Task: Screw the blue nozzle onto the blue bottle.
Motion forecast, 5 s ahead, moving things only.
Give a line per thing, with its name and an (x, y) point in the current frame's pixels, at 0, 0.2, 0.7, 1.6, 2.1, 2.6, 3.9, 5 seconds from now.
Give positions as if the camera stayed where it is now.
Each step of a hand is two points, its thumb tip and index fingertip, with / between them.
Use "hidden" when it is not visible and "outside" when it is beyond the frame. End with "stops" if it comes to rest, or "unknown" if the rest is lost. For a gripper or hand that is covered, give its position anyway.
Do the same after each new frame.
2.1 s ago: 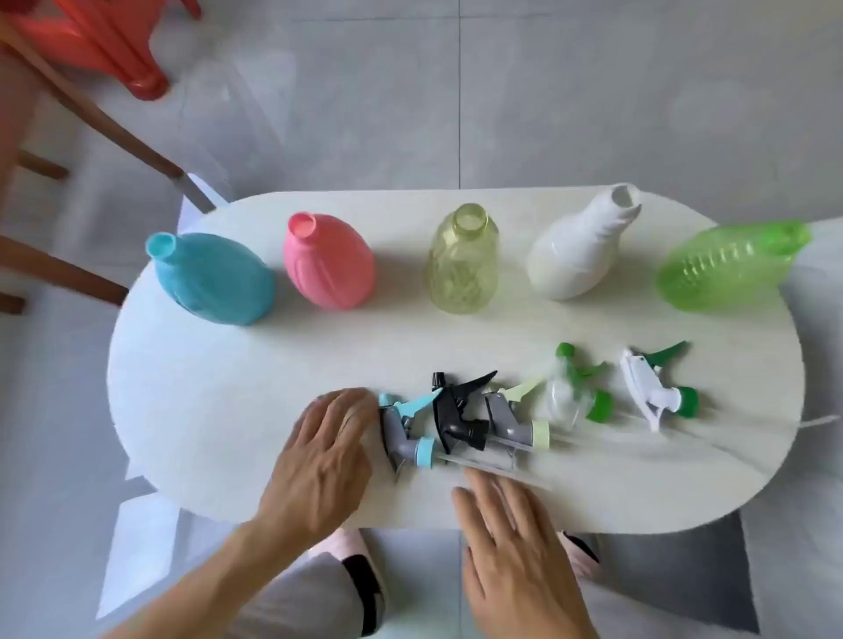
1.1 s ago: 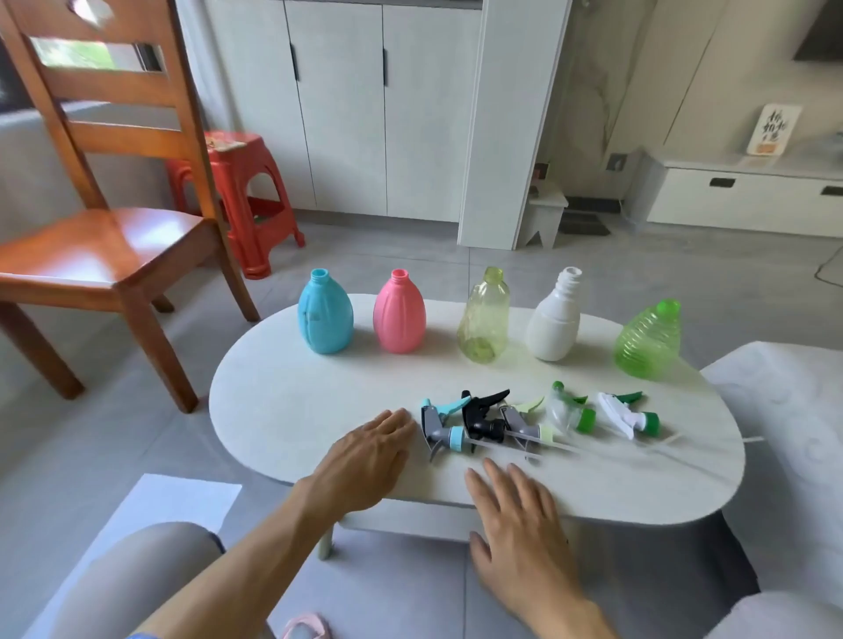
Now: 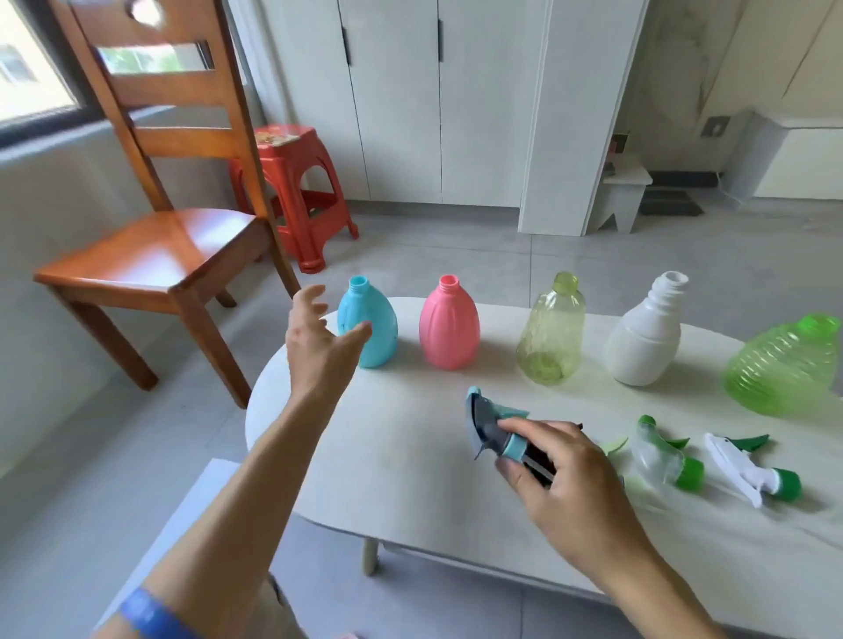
blue plastic bottle: (369, 324) (369, 324) (364, 325) (485, 425) (506, 431) (507, 434) (528, 464) (536, 484)
blue and gray spray nozzle: (490, 426) (530, 388) (651, 370) (709, 350) (605, 367) (605, 370) (575, 354) (574, 360)
left hand: (372, 327)/(328, 296) (398, 334)/(340, 301) (394, 339)/(346, 300) (498, 483)/(475, 384) (523, 492)/(499, 388) (529, 497)/(503, 391) (563, 507)/(536, 421) (556, 512)/(553, 436)
right hand: (499, 460)/(495, 424) (536, 428)/(532, 389) (636, 404)/(631, 383) (676, 379)/(669, 354) (581, 413)/(569, 370) (577, 417)/(567, 370) (564, 405)/(543, 389) (569, 403)/(547, 383)

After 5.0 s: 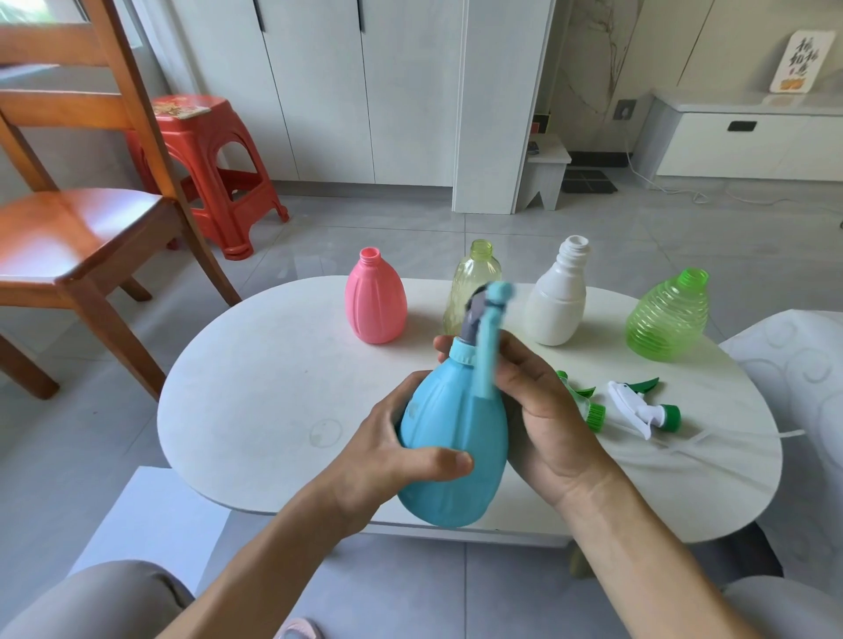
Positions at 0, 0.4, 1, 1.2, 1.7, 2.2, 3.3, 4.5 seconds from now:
blue plastic bottle: (453, 439) (449, 434) (447, 429) (449, 427) (460, 410) (453, 411) (457, 425) (294, 308)
blue and gray spray nozzle: (481, 318) (468, 305) (478, 311) (481, 311) (516, 305) (512, 307) (514, 314) (263, 224)
left hand: (467, 460)/(468, 392) (467, 461)/(465, 390) (467, 455)/(459, 380) (478, 460)/(453, 381) (484, 472)/(457, 365) (475, 472)/(461, 371) (467, 478)/(469, 385) (328, 333)/(286, 285)
right hand: (473, 355)/(457, 341) (470, 355)/(456, 345) (475, 352)/(442, 346) (473, 353)/(445, 351) (507, 330)/(468, 331) (499, 335)/(463, 339) (496, 338)/(464, 343) (451, 388)/(447, 370)

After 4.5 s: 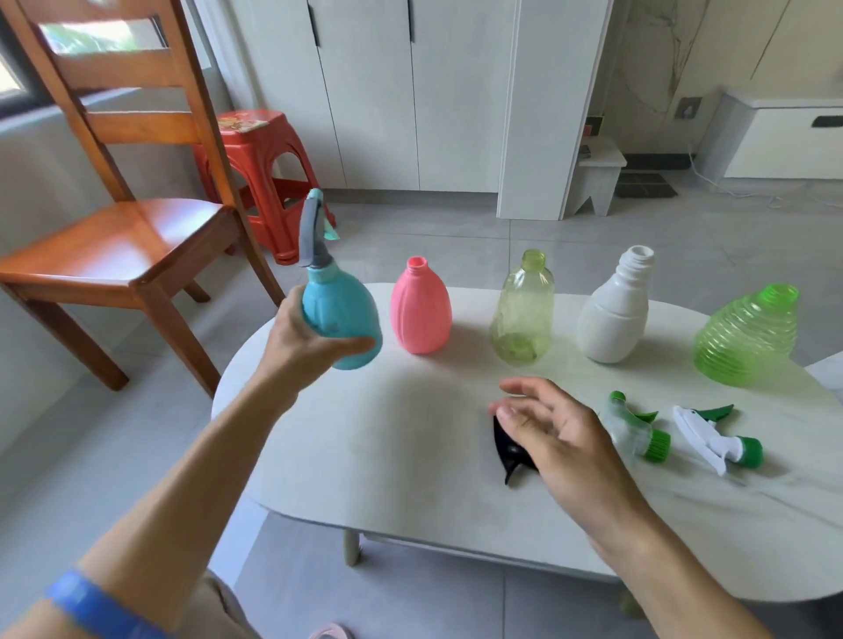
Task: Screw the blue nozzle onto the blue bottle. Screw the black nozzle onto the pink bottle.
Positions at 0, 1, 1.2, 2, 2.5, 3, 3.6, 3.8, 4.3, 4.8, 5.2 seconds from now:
pink plastic bottle: (420, 310) (420, 310) (420, 310) (420, 310) (426, 310) (459, 411) (491, 425) (496, 406) (488, 401) (495, 398) (510, 383)
blue and gray spray nozzle: (315, 233) (331, 229) stops
black spray nozzle: (510, 448) (510, 448) (510, 448) (622, 307) (678, 301) (711, 270) (678, 271) (585, 302) (548, 313) (567, 324) (562, 301)
left hand: (374, 342)/(334, 294) (403, 416)/(394, 389) (421, 375)/(414, 363) (443, 317)/(381, 277) (454, 324)/(409, 280) (478, 462)/(465, 366) (503, 479)/(500, 380) (518, 465)/(500, 361) (512, 457)/(498, 358) (520, 451)/(498, 348) (538, 433)/(512, 346)
right hand: (501, 406)/(496, 388) (497, 482)/(489, 455) (534, 445)/(530, 421) (626, 360)/(620, 321) (664, 350)/(661, 327) (694, 309)/(685, 287) (660, 315)/(653, 294) (566, 353)/(560, 325) (539, 364)/(524, 329) (521, 365)/(534, 347) (551, 338)/(524, 318)

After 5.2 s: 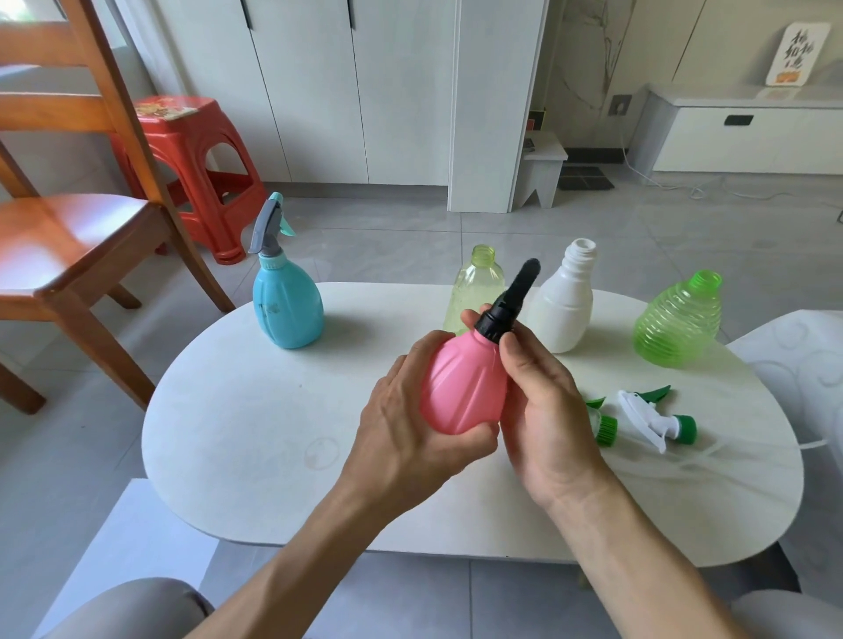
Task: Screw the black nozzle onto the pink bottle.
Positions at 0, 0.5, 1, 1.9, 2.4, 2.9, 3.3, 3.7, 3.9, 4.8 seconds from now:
pink plastic bottle: (464, 385) (461, 399) (467, 412) (465, 407) (474, 401) (467, 420) (472, 411) (479, 406) (475, 400) (391, 315)
black spray nozzle: (511, 299) (518, 294) (515, 300) (515, 300) (533, 294) (526, 305) (529, 297) (535, 293) (534, 291) (382, 230)
left hand: (494, 432)/(464, 345) (494, 434)/(468, 339) (496, 444)/(478, 346) (493, 446)/(474, 348) (512, 451)/(475, 341) (489, 468)/(478, 363) (503, 460)/(474, 357) (511, 460)/(475, 354) (507, 459)/(470, 354) (423, 340)/(372, 278)
right hand: (502, 336)/(475, 316) (499, 340)/(477, 316) (488, 355)/(480, 331) (492, 346)/(472, 328) (523, 332)/(490, 319) (515, 330)/(473, 324) (508, 330)/(479, 337) (509, 326)/(483, 334) (506, 326)/(482, 331) (499, 369)/(494, 354)

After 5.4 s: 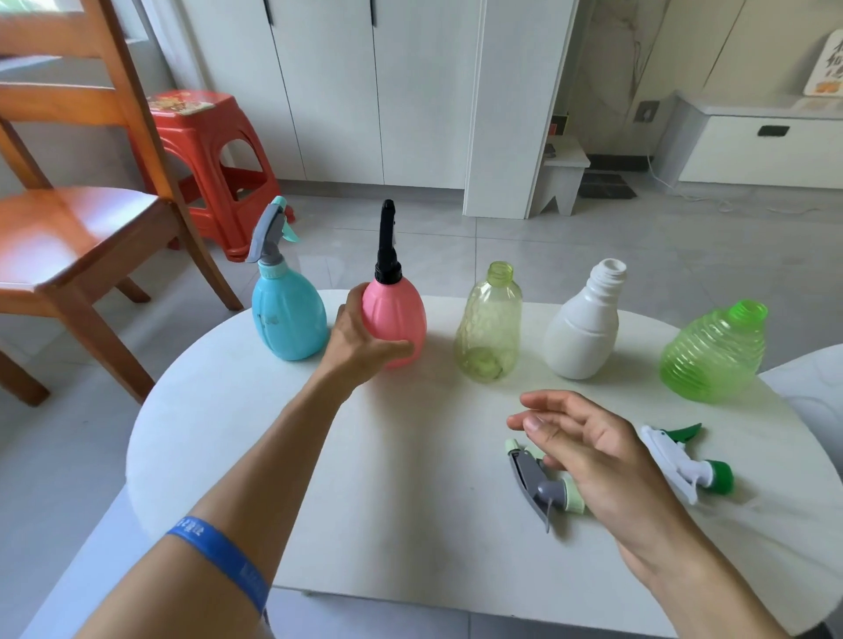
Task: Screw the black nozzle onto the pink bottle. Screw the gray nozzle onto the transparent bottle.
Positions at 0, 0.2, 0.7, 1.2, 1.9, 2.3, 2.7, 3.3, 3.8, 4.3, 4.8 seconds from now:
transparent yellowish bottle: (489, 325) (489, 325) (489, 325) (489, 325) (476, 361) (400, 418) (433, 415) (429, 402) (424, 403) (433, 402) (476, 421)
gray and pale green spray nozzle: (539, 485) (539, 485) (539, 485) (539, 485) (798, 319) (815, 344) (737, 344) outside (815, 343) outside (645, 366)
left hand: (410, 347)/(374, 290) (412, 362)/(373, 307) (452, 389)/(435, 350) (537, 338)/(458, 276) (491, 402)/(456, 334) (403, 472)/(386, 387) (434, 464)/(418, 382) (427, 447)/(406, 369) (427, 445)/(406, 367) (433, 448)/(416, 368) (476, 474)/(462, 385)
right hand: (525, 419)/(520, 403) (538, 412)/(532, 394) (574, 499)/(569, 474) (552, 508)/(546, 480) (767, 365)/(744, 347) (777, 349)/(758, 339) (698, 372)/(682, 356) (801, 352)/(783, 336) (768, 357)/(743, 344) (797, 355)/(771, 338) (597, 414)/(580, 377)

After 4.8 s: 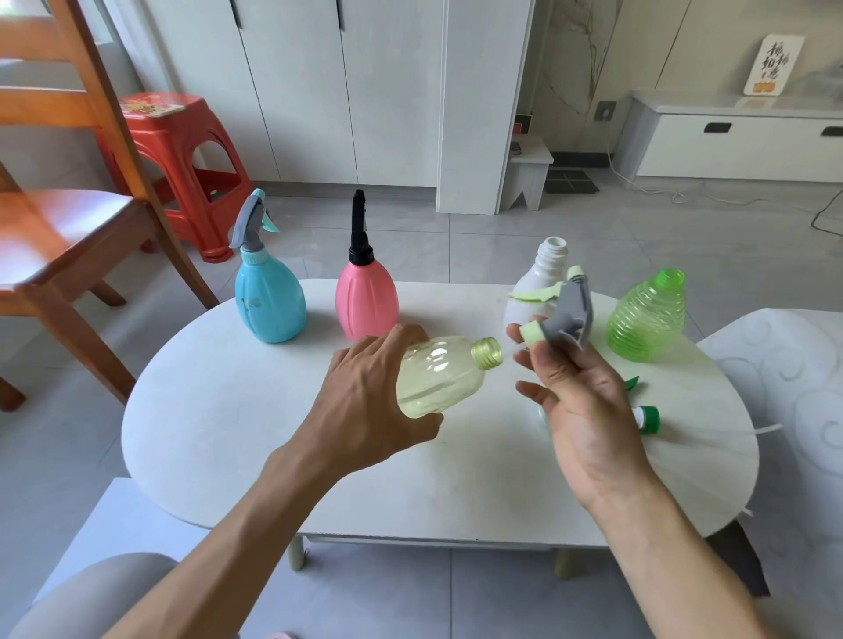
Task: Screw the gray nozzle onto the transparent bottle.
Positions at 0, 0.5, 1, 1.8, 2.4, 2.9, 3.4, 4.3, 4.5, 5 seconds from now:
transparent yellowish bottle: (439, 375) (453, 376) (452, 376) (470, 386) (459, 400) (449, 430) (478, 385) (463, 385) (465, 395) (470, 399)
gray and pale green spray nozzle: (565, 312) (568, 295) (555, 305) (568, 323) (535, 297) (532, 303) (557, 320) (530, 302) (534, 297) (543, 314)
left hand: (439, 419)/(425, 345) (461, 423)/(444, 346) (462, 422)/(444, 346) (487, 434)/(465, 360) (483, 432)/(464, 346) (477, 448)/(481, 392) (496, 430)/(478, 355) (477, 431)/(454, 347) (488, 431)/(465, 349) (493, 434)/(467, 353)
right hand: (531, 354)/(520, 330) (543, 339)/(528, 308) (526, 351)/(517, 313) (509, 346)/(519, 313) (523, 345)/(502, 325) (517, 353)/(501, 340) (519, 328)/(515, 330) (525, 343)/(519, 324) (533, 338)/(526, 320) (522, 340)/(528, 330)

